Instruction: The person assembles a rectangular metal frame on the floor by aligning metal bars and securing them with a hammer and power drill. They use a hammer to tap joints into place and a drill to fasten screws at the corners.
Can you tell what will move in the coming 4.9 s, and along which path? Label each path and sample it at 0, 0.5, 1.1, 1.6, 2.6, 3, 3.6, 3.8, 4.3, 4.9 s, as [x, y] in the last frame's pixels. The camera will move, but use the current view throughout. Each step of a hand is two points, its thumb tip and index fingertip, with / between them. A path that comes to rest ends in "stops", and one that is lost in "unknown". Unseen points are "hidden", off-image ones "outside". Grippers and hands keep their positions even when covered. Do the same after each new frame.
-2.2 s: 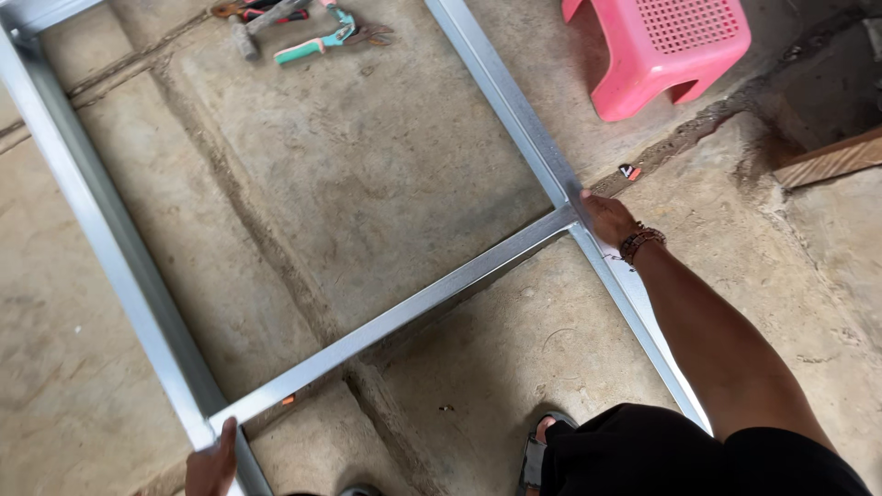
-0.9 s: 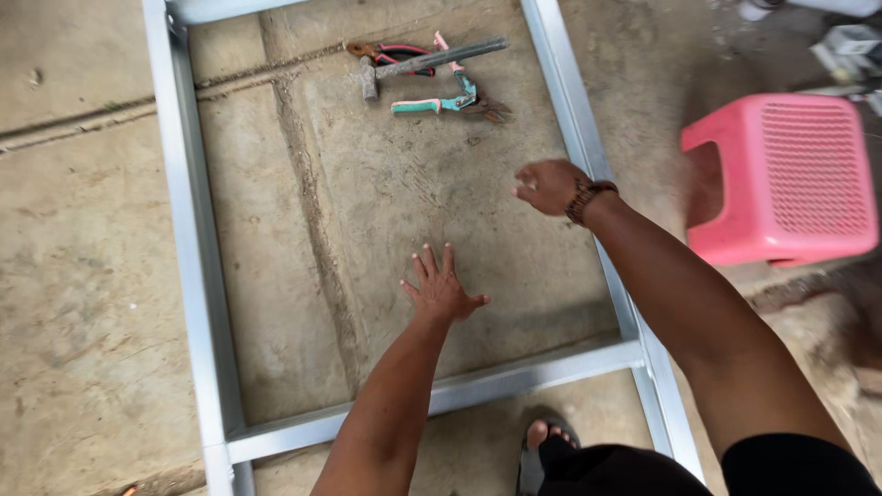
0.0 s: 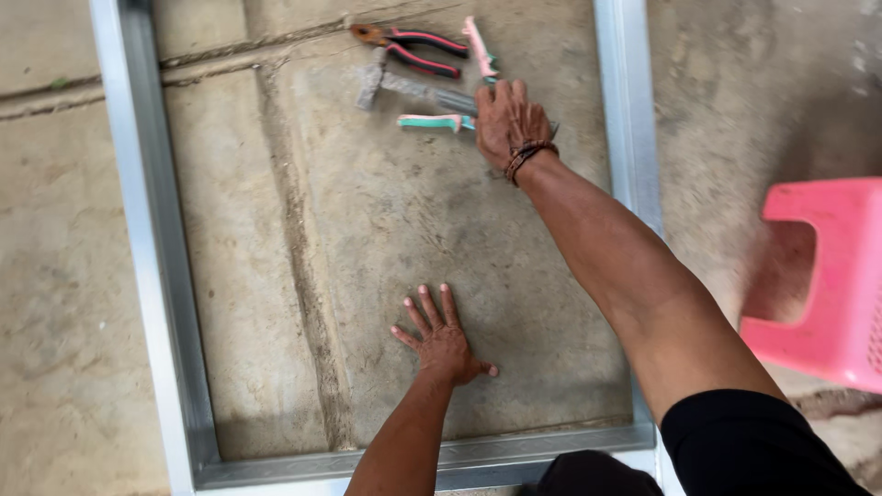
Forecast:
rectangular metal frame: [441, 475] [441, 475] [441, 475] [430, 426] [417, 417] [420, 402] [399, 417] [404, 410] [430, 401] [413, 416]
hammer: [448, 98] [740, 370] [676, 465] [675, 463] [666, 453] [689, 450] outside [742, 491] outside [747, 494]
left hand: [497, 373]/[439, 286] [494, 356]/[437, 270] [262, 364]/[176, 343] [227, 424]/[189, 443] [218, 447]/[196, 463] [240, 414]/[192, 411] [598, 450]/[647, 367] [595, 430]/[647, 365] [582, 418]/[631, 366] [604, 422]/[653, 369]
right hand: [474, 114]/[483, 97] [692, 407]/[711, 409] [646, 487]/[692, 461] [653, 480]/[686, 453] [650, 464]/[678, 446] [661, 459]/[684, 449] [700, 484]/[695, 452] [712, 480]/[708, 444] [697, 487]/[698, 447] outside/[721, 462]

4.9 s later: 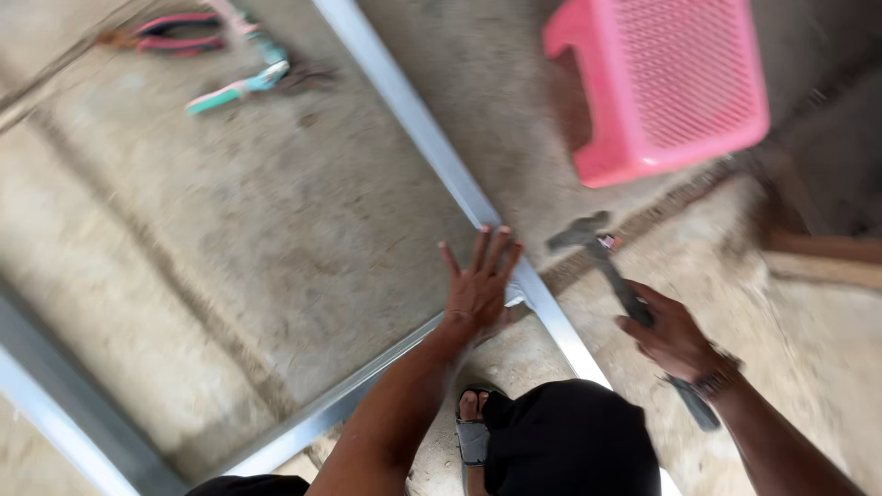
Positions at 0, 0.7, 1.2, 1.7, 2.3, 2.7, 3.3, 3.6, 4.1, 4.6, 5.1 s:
rectangular metal frame: [365, 378] [410, 344] [384, 359] [390, 358] [392, 358] [394, 351] [392, 347] [397, 336] [397, 320] [376, 337] [377, 352]
hammer: [631, 303] [264, 332] outside outside [137, 469] [247, 376] [255, 434] [270, 472] [291, 460] [295, 397] [391, 196]
left hand: [510, 302]/[524, 237] [208, 479]/outside [237, 477]/outside [235, 475]/outside [238, 475]/outside [248, 472]/outside [244, 487]/outside outside [200, 482]/outside [199, 481]/outside [198, 483]/outside
right hand: [618, 325]/[616, 290] [280, 355]/[238, 335] outside outside [144, 486]/[109, 482] [256, 373]/[220, 378] [265, 434]/[234, 439] [277, 478]/[245, 487] [287, 475]/[272, 475] [302, 395]/[277, 396] [390, 222]/[398, 204]

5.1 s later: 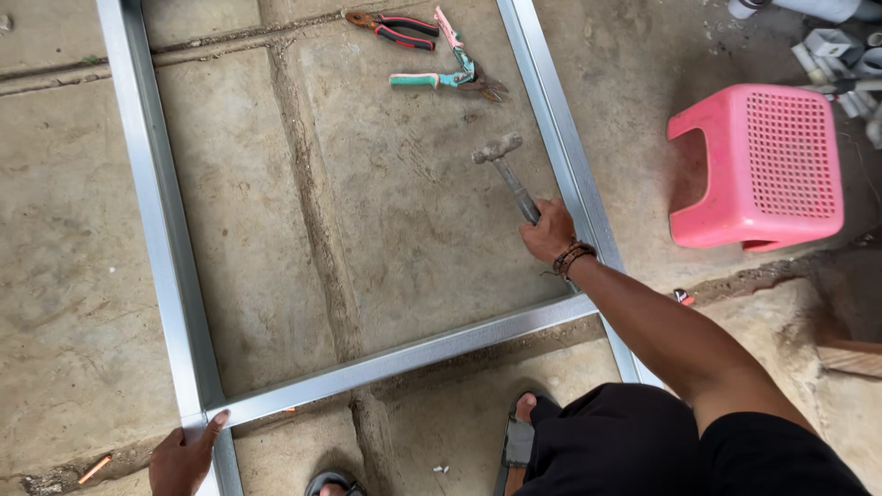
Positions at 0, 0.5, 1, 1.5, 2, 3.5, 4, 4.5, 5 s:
rectangular metal frame: [411, 358] [416, 362] [429, 362] [415, 351] [398, 254] [333, 73] [332, 56] [337, 72] [324, 45]
hammer: [524, 200] [426, 158] stops
teal and pink tin snips: [459, 77] [459, 77] [459, 77] [459, 77] [459, 77] [459, 77] [459, 77] [435, 96] [428, 84]
left hand: [234, 401]/[199, 430] [228, 382]/[200, 391] [222, 377]/[206, 381] [207, 385]/[195, 386] [171, 337]/[156, 383] [144, 129]/[124, 150] [134, 112]/[106, 134] [150, 100]/[108, 117] [283, 75]/[256, 36]
right hand: [516, 219]/[526, 209] [509, 178]/[521, 148] [597, 322]/[628, 307] [585, 273]/[606, 256] [586, 181]/[612, 170] [505, 15]/[530, 13] [499, 7]/outside [410, 81]/[422, 55] [400, 77]/[422, 54]

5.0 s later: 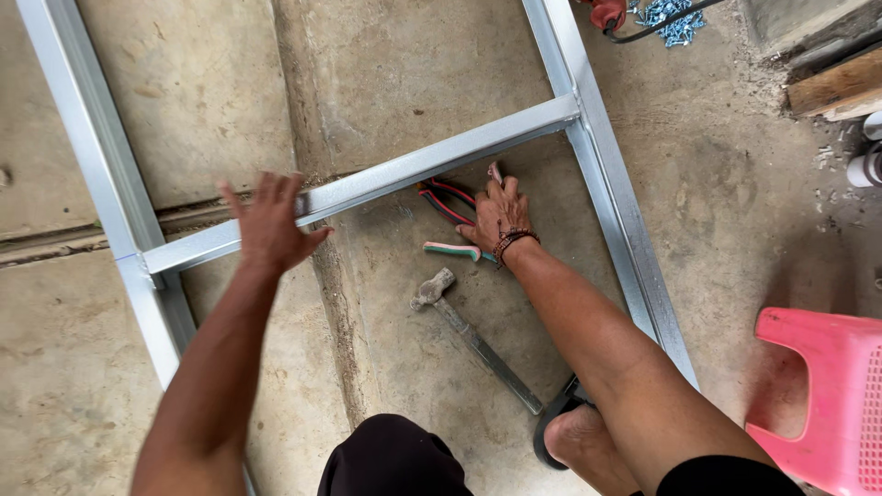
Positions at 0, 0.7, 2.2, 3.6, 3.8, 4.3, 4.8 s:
rectangular metal frame: [365, 182] [360, 186] [358, 205] [361, 215] [360, 218] [351, 214] [362, 192]
red power drill: [606, 10] [606, 10] [606, 10] [606, 10] [606, 10] [606, 10] outside
teal and pink tin snips: [487, 249] [520, 285] stops
left hand: [318, 223]/[288, 178] [338, 225]/[315, 198] [490, 192]/[455, 151] [493, 178]/[488, 160] [498, 179]/[491, 163] [491, 171]/[487, 155] [463, 176]/[462, 160]
right hand: [453, 232]/[478, 199] [509, 271]/[513, 236] [562, 154]/[572, 141] [562, 165]/[583, 117] [561, 165]/[588, 125] [633, 177]/[632, 171] outside

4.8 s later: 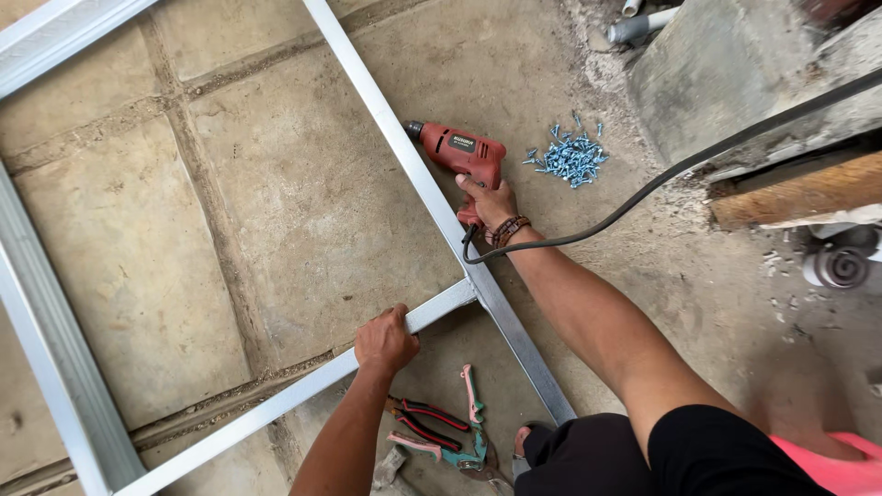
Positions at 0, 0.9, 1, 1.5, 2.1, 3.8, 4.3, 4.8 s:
rectangular metal frame: [303, 389] [301, 387] [303, 386] [304, 389] [309, 393] [337, 373] [327, 380] [316, 386]
hammer: [402, 485] [402, 485] [402, 485] [402, 485] [402, 485] outside [515, 349] [527, 333]
red power drill: [466, 153] [525, 174] [556, 199] [594, 249] [595, 237] stops
left hand: [406, 333]/[404, 316] [407, 330]/[403, 315] [412, 330]/[405, 316] [429, 337]/[413, 304] [418, 343]/[409, 321] [182, 467]/outside unknown
right hand: [450, 162]/[459, 170] [518, 196]/[523, 203] [556, 228]/[558, 237] [593, 277]/[594, 270] [648, 363]/[656, 381] outside/[409, 492] [505, 364]/[497, 355] [515, 351]/[503, 332]

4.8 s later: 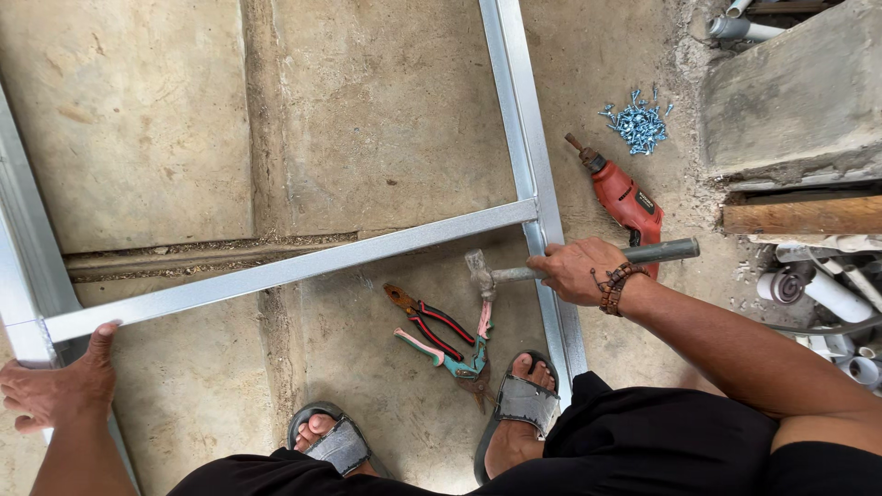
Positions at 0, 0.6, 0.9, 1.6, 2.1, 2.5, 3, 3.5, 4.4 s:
rectangular metal frame: [303, 266] [318, 258] [329, 256] [328, 258] [326, 258] [335, 261] [359, 259] [347, 260] [349, 264]
hammer: [572, 265] [501, 307] [493, 310] [492, 321] stops
left hand: [120, 299]/outside [118, 298]/outside [79, 315]/[1, 344] [36, 317]/[17, 361] [30, 266]/outside [66, 272]/outside [73, 278]/outside [66, 313]/[26, 289] [137, 316]/[31, 318]
right hand: [545, 280]/[533, 261] [471, 306]/[470, 282] [468, 313]/[468, 291] [532, 246]/[553, 221] [536, 253]/[558, 229] [541, 248]/[566, 230] [547, 238]/[566, 226] [539, 221]/[556, 219] [532, 224]/[569, 217]

